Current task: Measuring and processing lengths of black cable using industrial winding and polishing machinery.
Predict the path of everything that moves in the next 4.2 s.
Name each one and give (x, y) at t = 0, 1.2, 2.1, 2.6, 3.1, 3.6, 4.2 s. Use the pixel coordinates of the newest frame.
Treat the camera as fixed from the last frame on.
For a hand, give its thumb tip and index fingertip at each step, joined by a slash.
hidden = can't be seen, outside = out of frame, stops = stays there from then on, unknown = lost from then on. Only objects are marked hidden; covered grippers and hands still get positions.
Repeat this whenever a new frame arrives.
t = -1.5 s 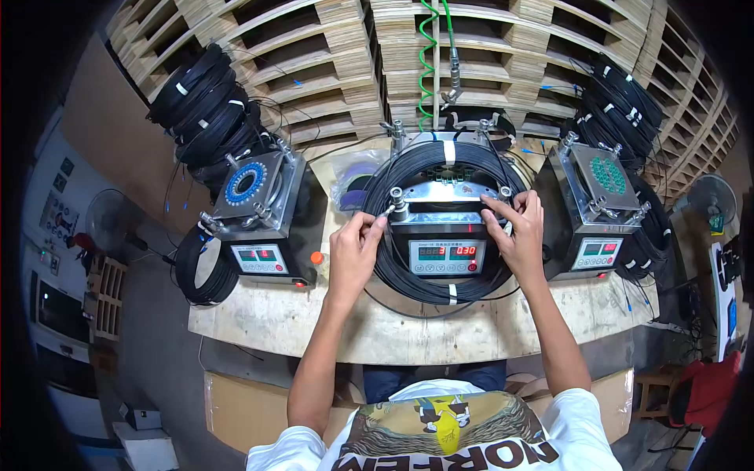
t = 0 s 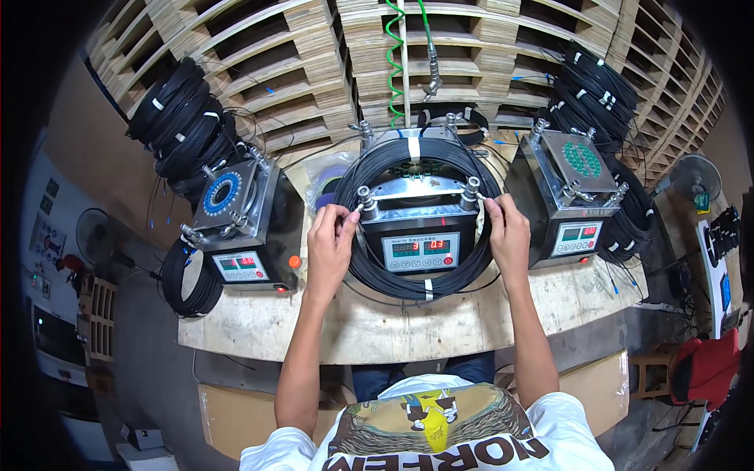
left hand: (356, 214)/(348, 219) (373, 242)/(330, 203) (359, 267)/(347, 253) (359, 268)/(351, 257) (346, 266)/(338, 251) (352, 262)/(345, 253) (348, 234)/(335, 227)
right hand: (491, 199)/(495, 211) (444, 260)/(451, 249) (490, 268)/(495, 254) (487, 264)/(491, 259) (490, 265)/(492, 261) (488, 267)/(488, 264) (492, 223)/(502, 214)

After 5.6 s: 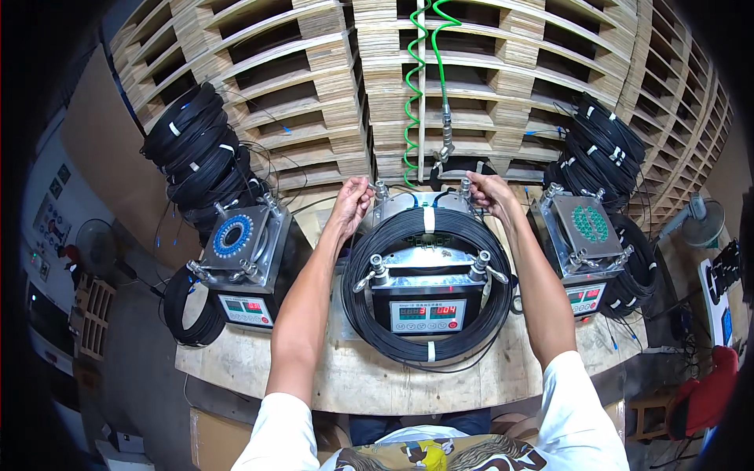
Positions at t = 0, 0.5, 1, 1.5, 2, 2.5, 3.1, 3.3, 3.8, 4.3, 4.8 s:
left hand: (364, 178)/(364, 183) (359, 174)/(354, 181) (332, 180)/(344, 187) (338, 171)/(350, 189) (340, 174)/(358, 184) (338, 176)/(362, 185) (341, 178)/(360, 187) (338, 181)/(356, 191) (338, 180)/(364, 189) (335, 182)/(359, 194) (345, 183)/(364, 194)
right hand: (467, 171)/(473, 185) (482, 168)/(479, 175) (497, 172)/(490, 173) (495, 170)/(488, 171) (496, 171)/(479, 172) (508, 172)/(493, 180) (509, 173)/(498, 176) (501, 173)/(490, 176) (507, 175)/(491, 180) (507, 175)/(489, 176) (496, 177)/(484, 178)

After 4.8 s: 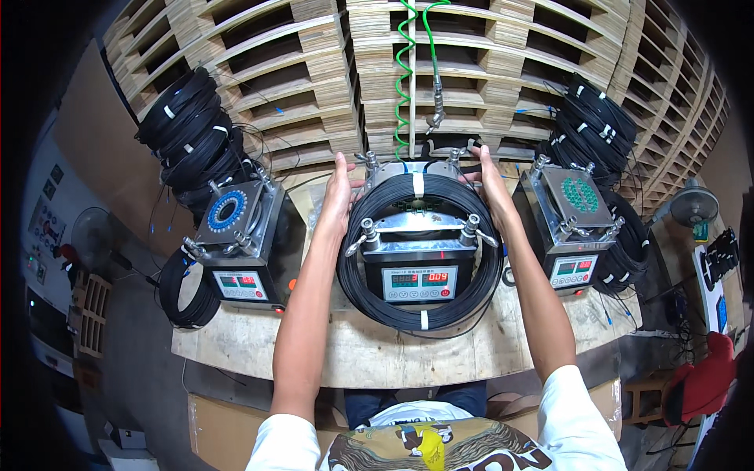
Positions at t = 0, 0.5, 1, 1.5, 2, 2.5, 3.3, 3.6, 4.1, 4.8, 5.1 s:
left hand: (337, 154)/(356, 167) (343, 154)/(357, 166) (338, 153)/(352, 164) (344, 156)/(355, 166) (344, 156)/(352, 165) (337, 154)/(355, 160) (340, 154)/(345, 158) (336, 156)/(340, 162) (341, 155)/(342, 160) (345, 157)/(352, 161) (347, 158)/(351, 163)
right hand: (485, 147)/(474, 150) (484, 148)/(472, 151) (492, 146)/(475, 149) (489, 146)/(473, 148) (488, 149)/(476, 148) (502, 148)/(486, 144) (496, 146)/(484, 143) (491, 146)/(480, 141) stops

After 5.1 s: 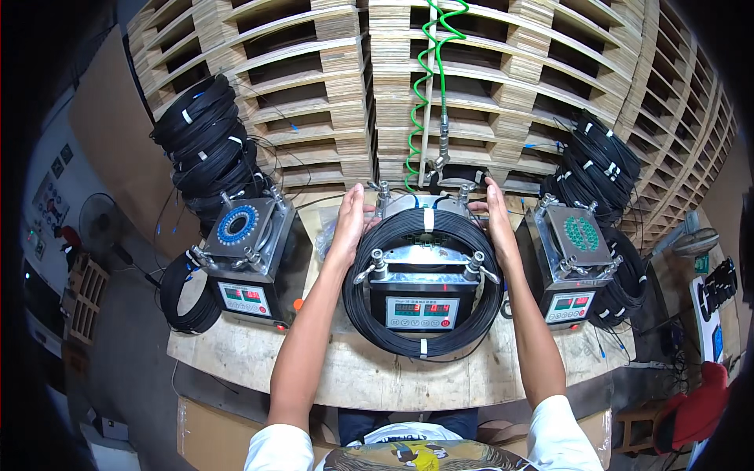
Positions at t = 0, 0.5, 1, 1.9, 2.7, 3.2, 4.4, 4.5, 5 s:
right hand: (494, 185)/(486, 179) (493, 187)/(487, 180) (495, 186)/(489, 181) (485, 188)/(485, 179) (478, 191)/(484, 177) (481, 190)/(487, 181) (489, 188)/(488, 177) (494, 186)/(491, 176) (498, 187)/(485, 176)

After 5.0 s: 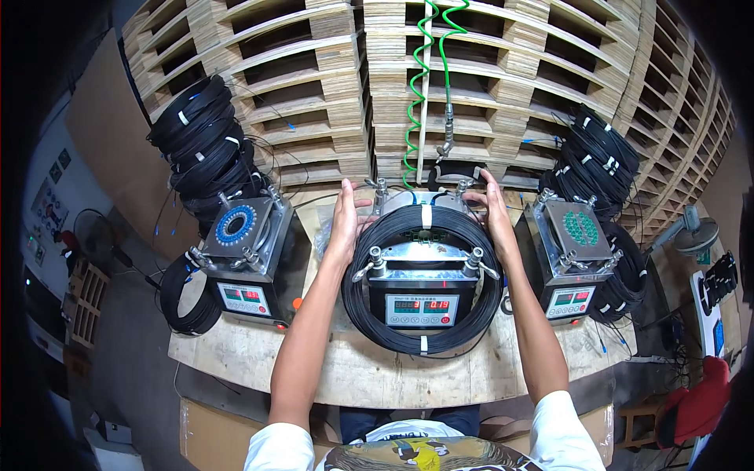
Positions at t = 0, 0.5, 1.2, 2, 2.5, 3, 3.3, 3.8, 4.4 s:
right hand: (495, 182)/(483, 171) (494, 184)/(487, 174) (494, 184)/(488, 173) (487, 185)/(484, 175) (484, 185)/(484, 173) (486, 185)/(484, 173) (479, 188)/(485, 174) stops

